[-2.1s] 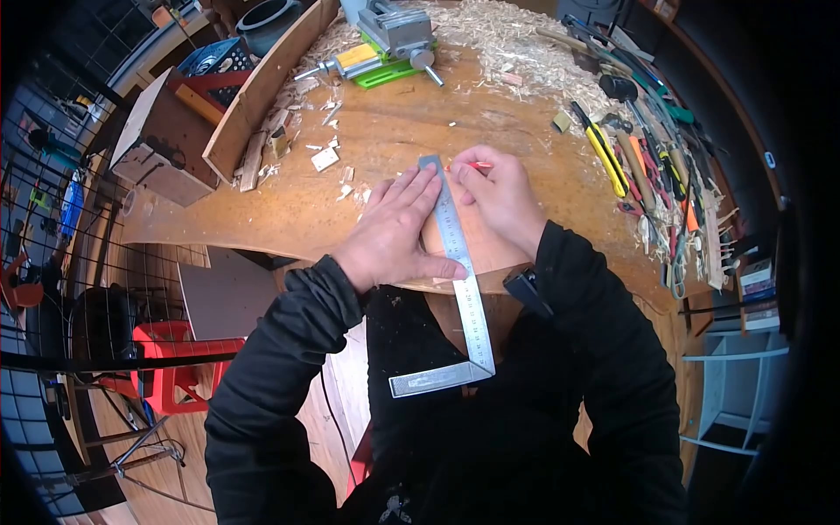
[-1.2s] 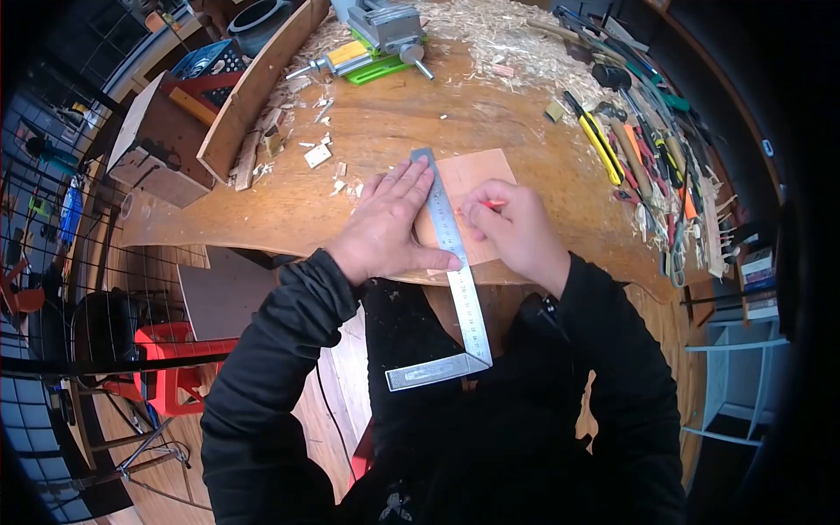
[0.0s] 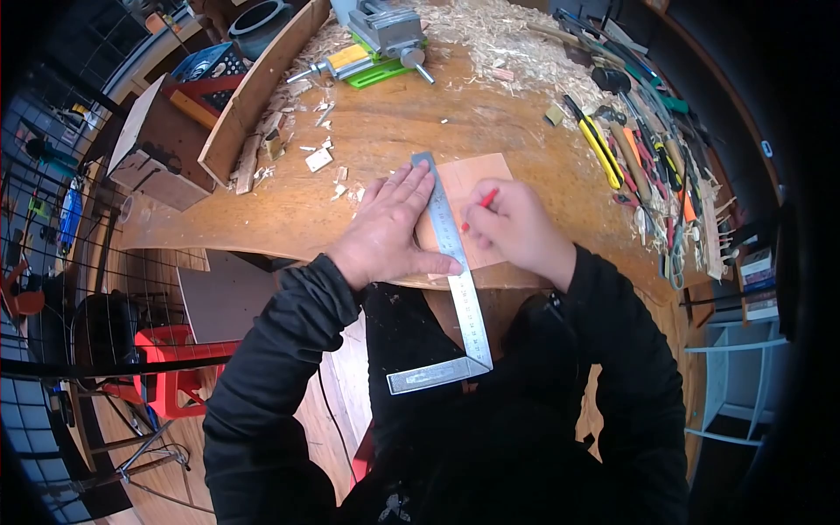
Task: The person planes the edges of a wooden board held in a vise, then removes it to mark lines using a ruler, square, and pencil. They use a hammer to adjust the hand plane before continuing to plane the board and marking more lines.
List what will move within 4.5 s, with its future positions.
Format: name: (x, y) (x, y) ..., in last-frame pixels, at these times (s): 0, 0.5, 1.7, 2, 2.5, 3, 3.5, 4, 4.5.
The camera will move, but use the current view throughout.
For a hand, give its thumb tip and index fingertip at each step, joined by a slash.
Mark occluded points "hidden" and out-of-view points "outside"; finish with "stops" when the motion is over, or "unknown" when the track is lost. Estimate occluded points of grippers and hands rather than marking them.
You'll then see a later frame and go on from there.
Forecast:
metal try square: (459, 271) (458, 271) (563, 269) (559, 270) (547, 269) (559, 260) (558, 269) (562, 272) (543, 306)
red pencil: (482, 206) (498, 149) (574, 329) (577, 334) hidden hidden hidden hidden hidden
square wooden board: (462, 210) (462, 210) (462, 210) (464, 211) (467, 214) (460, 217) (451, 213) (452, 213) (441, 213)
right hand: (468, 213)/(471, 221) (469, 148)/(468, 167) (560, 321)/(552, 325) (557, 323)/(549, 328) (547, 327)/(539, 330) (579, 318)/(570, 328) (601, 317)/(594, 326) (613, 313)/(612, 320) (601, 330)/(600, 335)

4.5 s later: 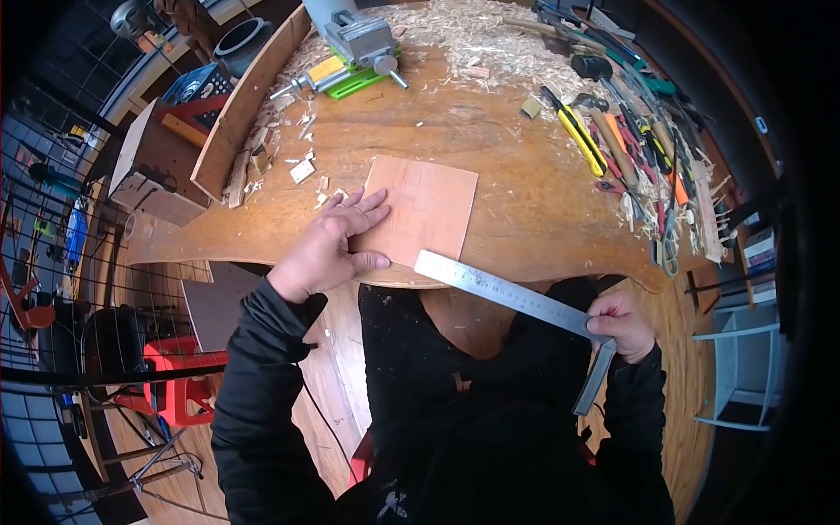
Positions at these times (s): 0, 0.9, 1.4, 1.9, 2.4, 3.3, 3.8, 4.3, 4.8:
metal try square: (528, 301) (503, 303) (500, 304) (499, 307) (497, 303) (477, 296) (476, 296) (477, 296) (451, 294)
red pencil: hidden hidden hidden hidden (561, 310) (485, 295) (486, 295) (485, 295) (451, 290)
left hand: (380, 268)/(386, 204) (417, 295)/(418, 281) (419, 298)/(419, 283) (422, 297)/(420, 285) (420, 296)/(420, 283) (420, 296)/(420, 283) (420, 296)/(420, 283) (420, 296)/(420, 283) (387, 292)/(384, 279)
right hand: (589, 322)/(589, 327) (566, 323)/(566, 327) (565, 325)/(567, 329) (562, 326)/(563, 331) (542, 329)/(538, 304) (485, 307)/(459, 282) (486, 308)/(460, 282) (486, 308)/(459, 282) (451, 306)/(427, 276)

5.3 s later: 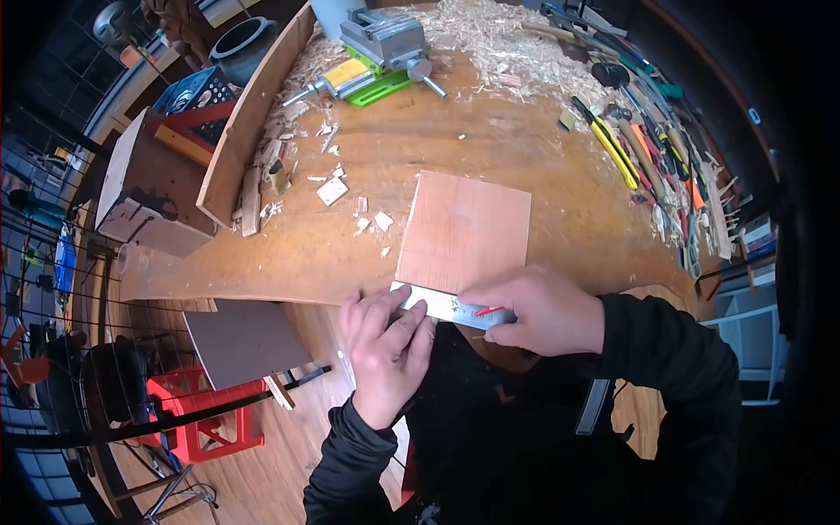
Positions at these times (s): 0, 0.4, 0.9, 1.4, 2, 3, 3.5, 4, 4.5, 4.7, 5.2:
metal try square: (493, 316) (494, 316) (495, 315) (491, 313) (492, 313) (494, 314) (517, 302) (627, 289) (627, 293) (628, 296) (609, 302)
red pencil: (487, 311) (488, 309) (487, 308) (488, 307) (491, 306) (490, 307) (529, 302) (645, 272) (648, 282) (650, 285) (634, 293)
left hand: (427, 320)/(422, 306) (425, 322)/(418, 308) (426, 321)/(418, 307) (425, 321)/(417, 307) (425, 321)/(418, 306) (426, 320)/(417, 305) (435, 317)/(408, 286) (473, 320)/(465, 300) (480, 325)/(478, 305) (496, 346)/(491, 330) (561, 412)/(549, 382)
right hand: (495, 333)/(470, 303) (493, 333)/(466, 302) (493, 332)/(467, 299) (490, 333)/(465, 298) (490, 334)/(464, 299) (490, 334)/(463, 300) (518, 322)/(497, 274) (615, 277)/(623, 232) (621, 282)/(632, 244) (621, 285)/(633, 246) (603, 292)/(616, 251)

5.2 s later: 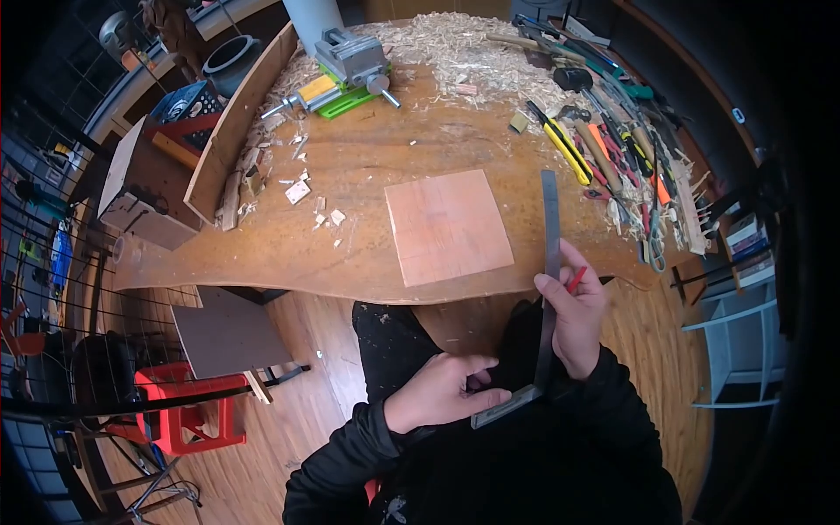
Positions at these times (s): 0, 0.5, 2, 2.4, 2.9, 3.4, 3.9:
metal try square: (550, 289) (545, 289) (445, 251) stops
red pencil: (576, 280) (571, 283) (482, 335) stops
left hand: (502, 395)/(493, 367) (494, 405)/(490, 401) (448, 276)/(425, 189) (447, 277)/(425, 190) unknown
right hand: (540, 279)/(557, 241) (533, 282)/(553, 237) (458, 331)/(456, 339) stops

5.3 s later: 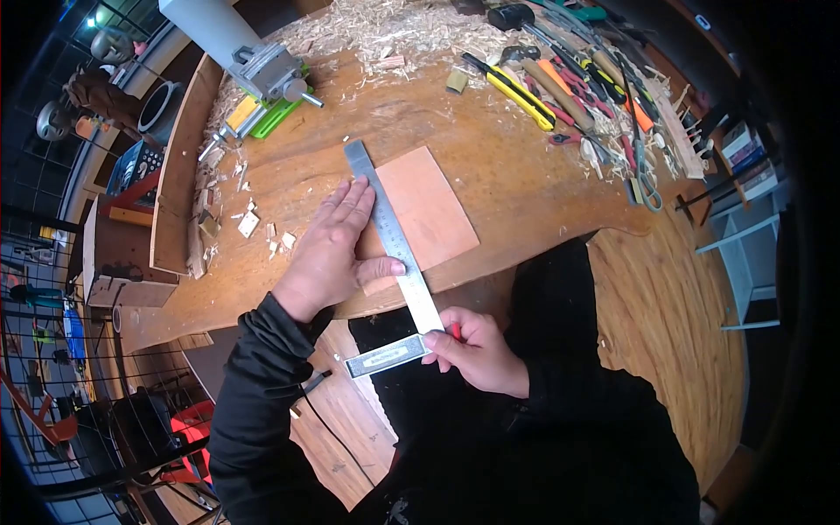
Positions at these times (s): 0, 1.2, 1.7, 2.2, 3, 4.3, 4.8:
red pencil: (454, 331) (457, 330) (457, 329) (457, 329) (477, 324) (395, 150) (398, 159)
right hand: (426, 336)/(429, 341) (428, 334)/(432, 340) (429, 334)/(431, 340) (430, 333)/(432, 340) (447, 327)/(451, 334) (388, 147)/(387, 156) (391, 157)/(393, 165)

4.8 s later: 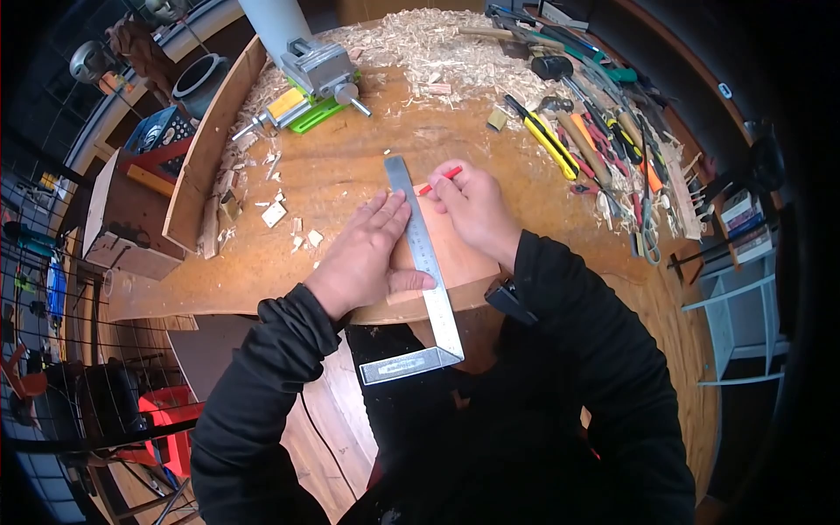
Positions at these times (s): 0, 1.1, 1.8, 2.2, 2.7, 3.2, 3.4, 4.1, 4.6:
red pencil: (440, 181) (488, 278) (482, 305) (476, 318) (469, 331) stops
right hand: (434, 178)/(432, 186) (481, 274)/(475, 278) (476, 308)/(468, 299) (488, 333)/(481, 325) (442, 331)/(441, 339) stops

